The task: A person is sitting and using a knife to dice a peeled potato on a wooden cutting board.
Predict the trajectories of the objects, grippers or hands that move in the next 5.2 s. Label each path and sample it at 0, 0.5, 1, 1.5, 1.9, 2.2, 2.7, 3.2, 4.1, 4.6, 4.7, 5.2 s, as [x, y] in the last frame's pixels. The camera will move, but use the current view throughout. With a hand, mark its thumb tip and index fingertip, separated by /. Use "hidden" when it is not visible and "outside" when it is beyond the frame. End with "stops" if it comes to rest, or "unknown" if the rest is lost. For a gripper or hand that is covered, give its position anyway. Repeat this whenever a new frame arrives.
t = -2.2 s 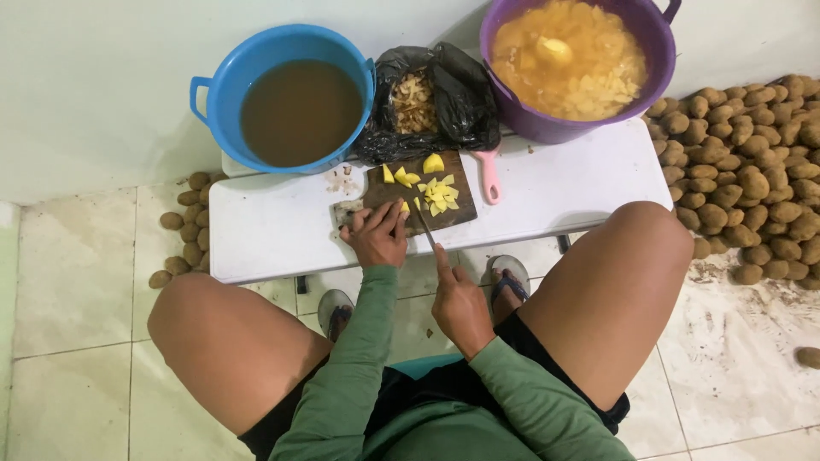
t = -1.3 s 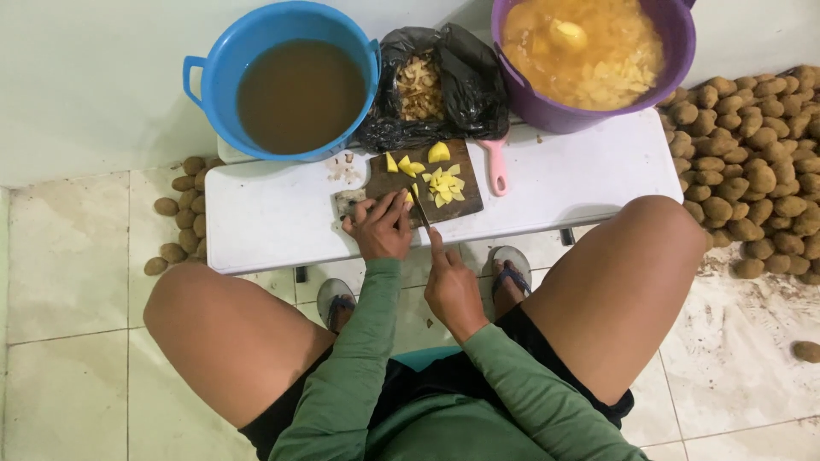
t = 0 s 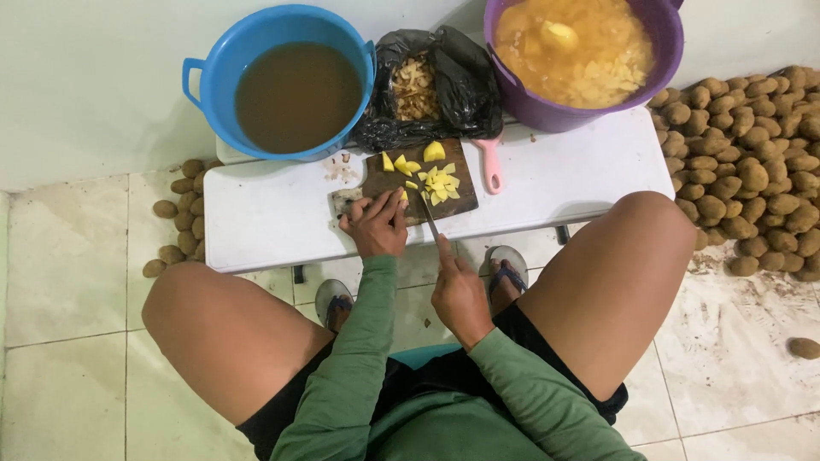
kitchen knife: [432, 223] [420, 215] [415, 210] [429, 224] [423, 221] [418, 215] [414, 215] [417, 222] [412, 217] [416, 226] [418, 228] [413, 221]
right hand: [447, 273]/[442, 235] [438, 266]/[432, 229] [429, 260]/[423, 225] [445, 271]/[439, 234] [439, 268]/[433, 232] [437, 265]/[430, 229] [432, 268]/[426, 229] [432, 274]/[427, 235] [427, 267]/[421, 229] [433, 278]/[427, 238] [437, 282]/[430, 243] [429, 272]/[424, 234]

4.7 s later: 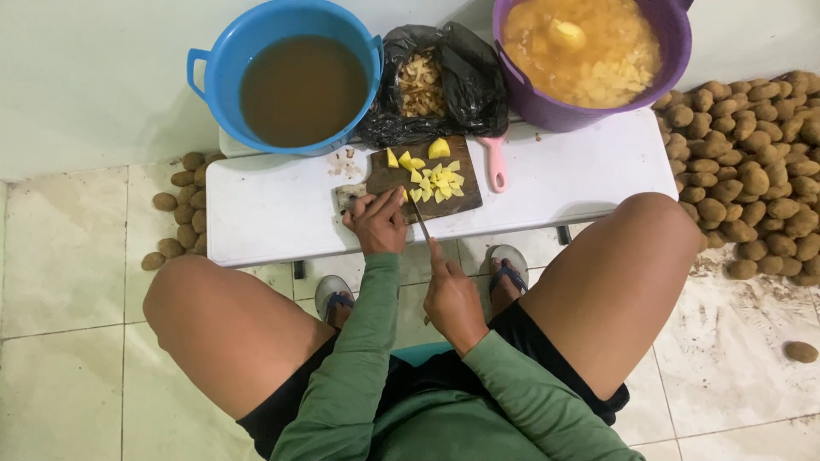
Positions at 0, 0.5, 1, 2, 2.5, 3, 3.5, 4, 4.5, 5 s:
right hand: [440, 280]/[434, 241] [433, 270]/[428, 232] [436, 277]/[431, 239] [432, 273]/[427, 233] [431, 267]/[425, 228] [441, 277]/[434, 237] [427, 267]/[422, 228] [440, 282]/[432, 243] [434, 272]/[427, 234] [433, 264]/[427, 230]

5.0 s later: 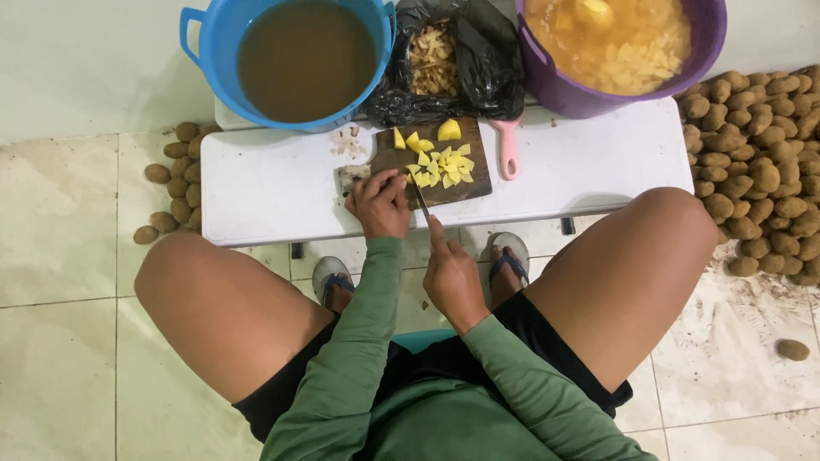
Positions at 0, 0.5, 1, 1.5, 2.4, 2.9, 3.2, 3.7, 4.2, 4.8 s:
kitchen knife: [423, 205] [423, 203] [423, 209] [434, 215] [444, 198] [445, 211] [445, 209] [433, 202] [428, 197] [427, 198]
peeled potato wedge: [398, 140] [398, 140] [398, 140] [398, 140] [402, 144] [400, 171] [404, 183] [410, 179] stops
left hand: [400, 179]/[402, 178] [398, 180]/[401, 176] [400, 179]/[402, 179] [388, 181]/[388, 172] [396, 147]/[409, 130] [403, 178]/[404, 167] [406, 186]/[407, 173] [407, 184]/[408, 173] stops
right hand: [439, 254]/[434, 218] [440, 254]/[434, 218] [441, 260]/[434, 220] [452, 264]/[444, 223] [464, 247]/[459, 211] [464, 252]/[456, 215] [463, 251]/[456, 214] [450, 249]/[445, 213] [444, 248]/[438, 209] [439, 248]/[434, 208]

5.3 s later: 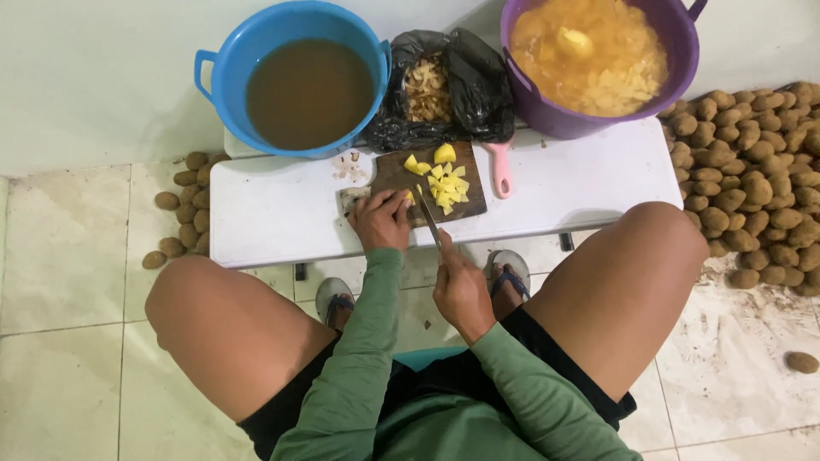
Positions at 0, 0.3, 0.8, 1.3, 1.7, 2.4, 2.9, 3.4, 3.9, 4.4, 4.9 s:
kitchen knife: [430, 220] [426, 218] [422, 215] [431, 221] [425, 219] [427, 220] [450, 223] [465, 228] [427, 218] [422, 213] [415, 207]
left hand: [404, 199]/[404, 192] [405, 199]/[403, 191] [406, 197]/[403, 189] [404, 199]/[403, 192] [403, 196]/[403, 188] [404, 198]/[403, 189] [426, 205]/[437, 199] [428, 198]/[431, 184] [405, 200]/[403, 191] stops
right hand: [448, 269]/[444, 231] [443, 265]/[437, 228] [436, 262]/[431, 227] [447, 270]/[444, 232] [442, 267]/[436, 232] [445, 271]/[441, 236] [461, 266]/[451, 232] [482, 276]/[466, 244] [445, 267]/[438, 230] [440, 265]/[433, 227] [431, 258]/[426, 222]

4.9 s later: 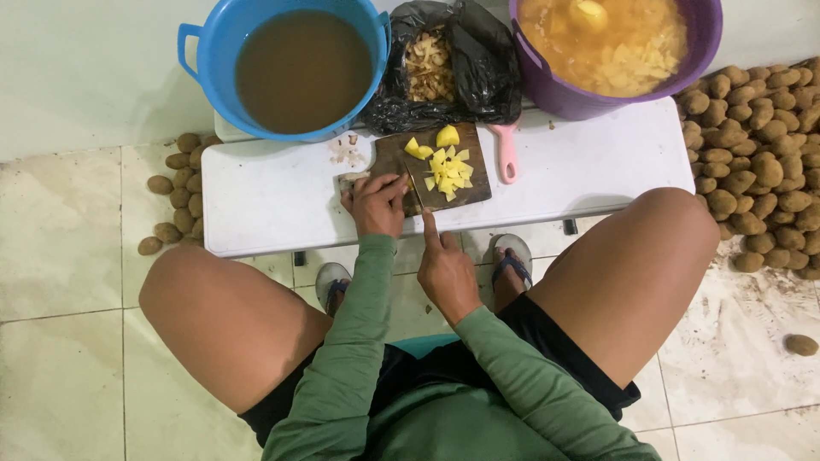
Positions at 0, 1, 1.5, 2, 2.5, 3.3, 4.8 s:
kitchen knife: [416, 195] [424, 206] [418, 198] [438, 212] [425, 208] stops
right hand: [433, 248]/[428, 211] [441, 260]/[435, 221] [433, 252]/[428, 215] [454, 266]/[450, 227] [442, 260]/[436, 222] stops

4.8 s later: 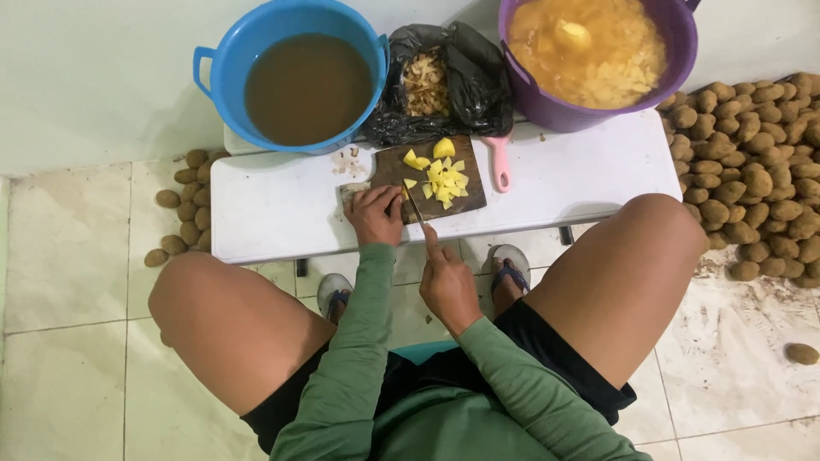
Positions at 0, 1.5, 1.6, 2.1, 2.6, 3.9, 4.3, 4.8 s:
kitchen knife: [416, 211] [464, 225] [467, 222] [430, 216] [421, 208] [426, 218] [416, 212] [415, 213]
left hand: [397, 195]/[397, 189] [435, 185]/[403, 152] [430, 178]/[397, 151] [399, 191]/[399, 190] stops
right hand: [435, 262]/[427, 225] [484, 267]/[462, 244] [488, 267]/[469, 239] [449, 259]/[443, 222] [439, 253]/[432, 217] [443, 270]/[438, 231] [434, 262]/[429, 225] [432, 266]/[426, 229]

